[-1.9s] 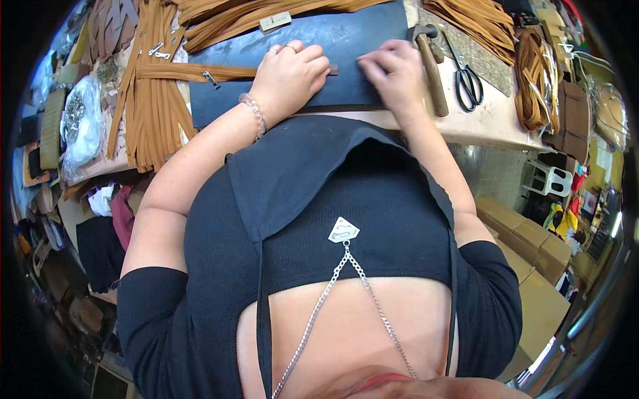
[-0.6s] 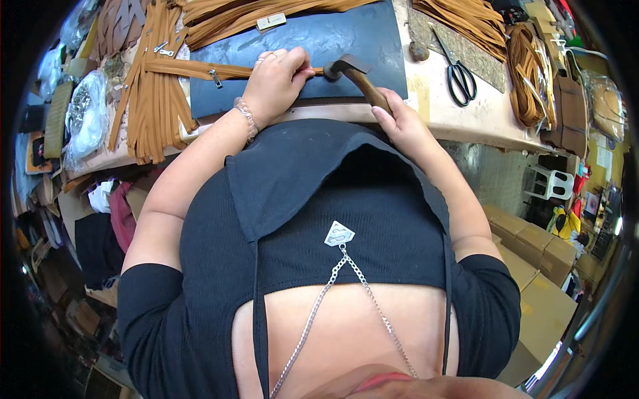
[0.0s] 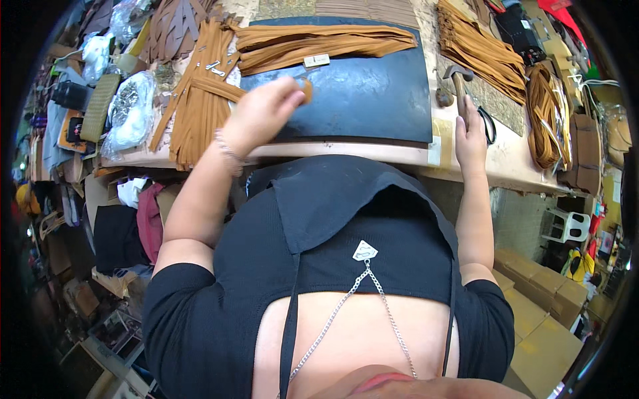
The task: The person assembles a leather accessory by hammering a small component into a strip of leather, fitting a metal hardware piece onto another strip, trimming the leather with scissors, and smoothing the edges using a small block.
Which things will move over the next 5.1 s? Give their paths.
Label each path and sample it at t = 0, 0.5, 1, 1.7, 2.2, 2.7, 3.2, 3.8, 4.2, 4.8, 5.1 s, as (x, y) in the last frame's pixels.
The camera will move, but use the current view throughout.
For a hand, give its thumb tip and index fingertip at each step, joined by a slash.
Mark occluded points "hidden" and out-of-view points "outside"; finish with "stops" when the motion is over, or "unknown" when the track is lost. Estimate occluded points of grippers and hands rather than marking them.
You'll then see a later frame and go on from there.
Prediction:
tan zipper strip with slider: (228, 92) (186, 86) hidden hidden hidden hidden hidden hidden hidden hidden hidden
black paisley bandana: hidden hidden hidden (526, 168) outside hidden (365, 370) (335, 318) (489, 340) (297, 369) (330, 373)
left hand: (301, 98)/(293, 97) (170, 28)/(163, 25) (389, 165)/(397, 166) (378, 156)/(383, 163) (366, 153)/(371, 159) (371, 147)/(374, 153) (372, 149)/(377, 157) (369, 149)/(373, 154) (370, 148)/(371, 153) (365, 147)/(371, 154) (365, 146)/(372, 155)
right hand: (459, 118)/(468, 98) (399, 196)/(386, 171) (419, 201)/(425, 187) (555, 213)/(541, 152) (549, 391)/outside unknown

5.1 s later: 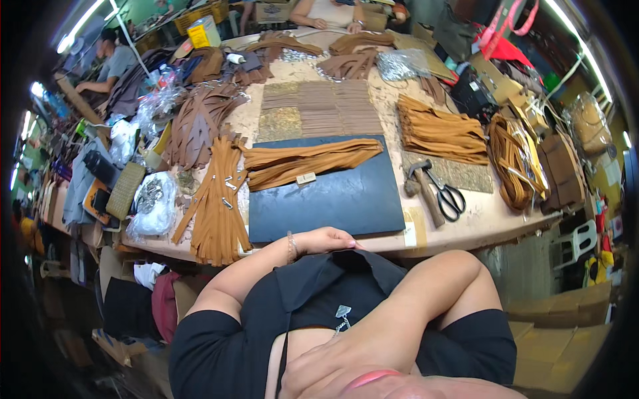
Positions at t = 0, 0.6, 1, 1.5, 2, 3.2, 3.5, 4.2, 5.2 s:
black paisley bandana: (322, 382) (385, 374) (416, 236) (399, 264) hidden hidden hidden hidden hidden
tan zipper strip: hidden hidden hidden hidden hidden (343, 153) (358, 201) (352, 207) (331, 205)
left hand: (352, 243)/(360, 249) (350, 245)/(356, 252) (373, 262)/(373, 260) (391, 262)/(395, 261) (401, 265)/(400, 259) (333, 150)/(329, 149) (339, 201)/(337, 201) (330, 227)/(327, 223) (333, 193)/(336, 195)
right hand: outside (447, 385)/(309, 387) (445, 243)/(422, 225) (423, 286)/(406, 279) (415, 307)/(410, 292) (335, 170)/(340, 144) (340, 166)/(347, 138) (385, 159)/(381, 157) (403, 168)/(367, 169)

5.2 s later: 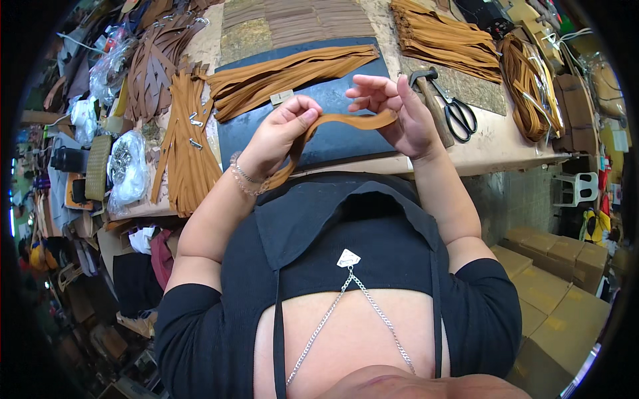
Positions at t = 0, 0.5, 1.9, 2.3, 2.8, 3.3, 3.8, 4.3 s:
tan zipper strip: (312, 128) (304, 163) (310, 166) (308, 168) (311, 170) (298, 176) (287, 177) (281, 182)
left hand: (313, 111)/(318, 114) (314, 124)/(317, 121) (299, 125)/(308, 120) (310, 131)/(308, 130) (252, 91)/(249, 101) (142, 122)/(139, 124) (115, 158)/(110, 160) (103, 175)/(105, 174)
right hand: (403, 77)/(355, 78) (355, 107)/(355, 85) (326, 131)/(330, 104) (322, 137)/(331, 124) (338, 137)/(337, 131) (341, 138)/(332, 137) (326, 153)/(318, 153) (323, 165)/(314, 166)

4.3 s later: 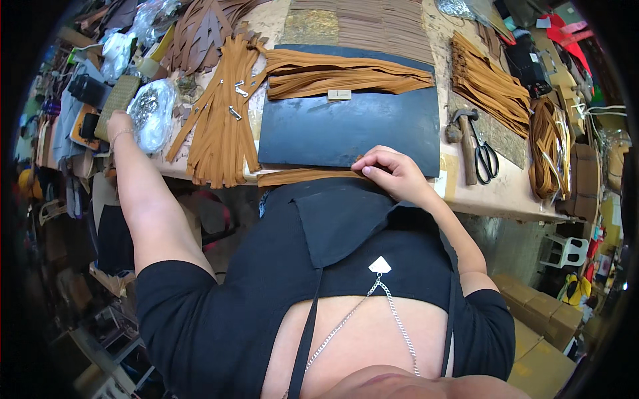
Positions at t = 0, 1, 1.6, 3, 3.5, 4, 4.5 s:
tan zipper strip: (319, 175) (313, 174) (314, 174) (347, 174) (347, 175) (353, 175) (369, 173)
metal zipper slider: hidden hidden hidden (327, 118) (360, 137) (363, 153) (374, 147)
left hand: (120, 115)/(123, 114) (154, 95)/(150, 95) (144, 96)/(142, 98) (323, 108)/(330, 104) (353, 125)/(358, 120) (361, 151)/(360, 155) (366, 145)/(365, 145)
right hand: (365, 170)/(356, 169) (358, 176)/(349, 175) (357, 176)/(350, 176) (377, 153)/(371, 146) (368, 152)/(372, 139) (373, 157)/(374, 150) (394, 160)/(392, 149)

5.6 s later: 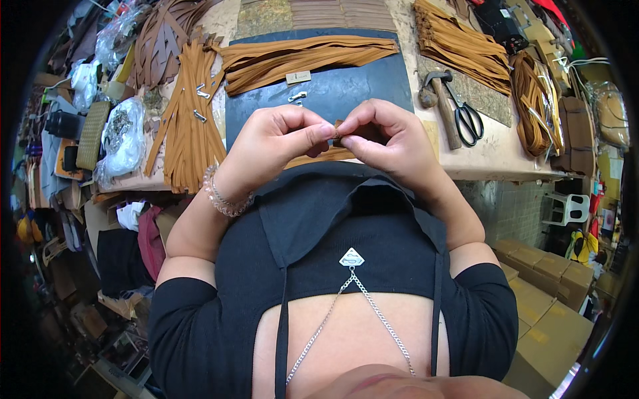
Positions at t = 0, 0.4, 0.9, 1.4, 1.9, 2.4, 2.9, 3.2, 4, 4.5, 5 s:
tan zipper strip: (329, 155) (332, 155) (341, 152) (338, 151) (335, 149) (336, 150) (342, 149) stops
metal zipper slider: (334, 134) (337, 132) (342, 124) (340, 124) (336, 123) (342, 126) (346, 129) (346, 131) (345, 121) (339, 130) (341, 130)
left hand: (328, 130)/(329, 136) (328, 121)/(330, 134) (330, 120)/(334, 133) (328, 117)/(330, 132) (329, 129)/(331, 124) (334, 128)/(335, 129) (336, 139)/(332, 132) stops
right hand: (348, 143)/(344, 133) (340, 139)/(339, 126) (346, 129)/(339, 119) (348, 133)/(338, 123) (351, 132)/(351, 115) (352, 138)/(364, 126) (356, 138)/(369, 134) (365, 138)/(370, 137) (353, 130)/(367, 112) (350, 137)/(364, 128) (363, 139)/(365, 137)

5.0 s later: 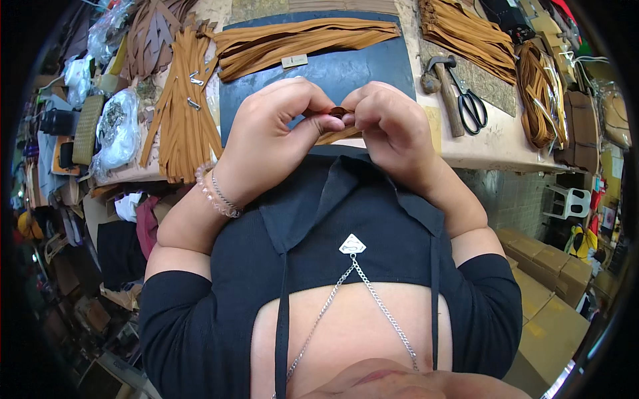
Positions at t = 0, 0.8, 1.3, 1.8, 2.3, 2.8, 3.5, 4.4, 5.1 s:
tan zipper strip: (337, 134) (339, 125) (334, 132) (343, 134) (344, 133) (347, 143) (345, 139) (332, 146) (337, 150)
metal zipper slider: (337, 117) (329, 120) (332, 119) (351, 112) (349, 121) (355, 135) (350, 134) (346, 148) (334, 154)
left hand: (332, 125)/(324, 117) (325, 134)/(316, 122) (328, 129)/(316, 122) (331, 123)/(331, 105) (326, 128)/(330, 116) (331, 135)/(330, 129) (335, 124)/(334, 123) (323, 154)/(332, 136) (334, 138)/(329, 136)
right hand: (361, 126)/(363, 124) (344, 127)/(346, 119) (341, 122)/(344, 116) (361, 110)/(352, 100) (359, 125)/(354, 102) (364, 127)/(352, 119) (366, 127)/(351, 118) (363, 148)/(354, 139) (355, 145)/(341, 142)

